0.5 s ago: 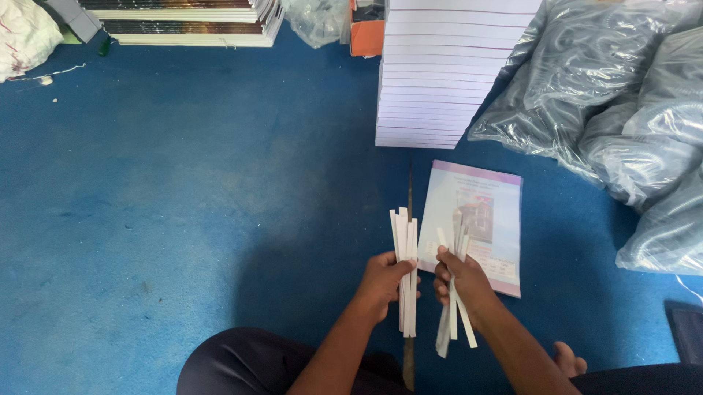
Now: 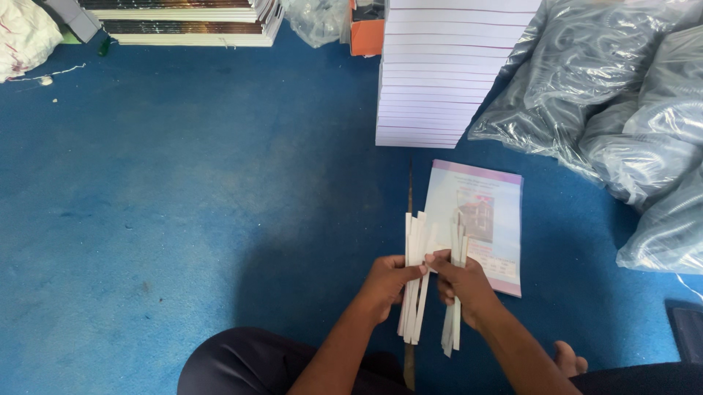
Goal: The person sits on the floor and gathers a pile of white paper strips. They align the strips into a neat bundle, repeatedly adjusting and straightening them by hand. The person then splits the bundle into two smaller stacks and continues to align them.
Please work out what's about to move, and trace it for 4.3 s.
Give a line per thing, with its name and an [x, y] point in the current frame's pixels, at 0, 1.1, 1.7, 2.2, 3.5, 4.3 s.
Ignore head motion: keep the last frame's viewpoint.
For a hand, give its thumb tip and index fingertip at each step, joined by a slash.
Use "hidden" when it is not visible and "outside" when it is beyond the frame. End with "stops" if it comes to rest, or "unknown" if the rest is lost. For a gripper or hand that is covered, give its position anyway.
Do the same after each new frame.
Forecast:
bundle of white paper strips: [455, 284] [452, 287] [458, 274] [461, 283] [462, 280] [465, 274]
left hand: [424, 267]/[425, 267] [430, 268]/[424, 269] [404, 259]/[411, 254] [415, 259]/[414, 257] [422, 260]/[415, 259] [411, 265]/[418, 260]
right hand: [427, 258]/[434, 267] [423, 261]/[434, 273] [458, 244]/[450, 252] [454, 248]/[446, 250] [445, 240]/[451, 256] [461, 236]/[454, 253]

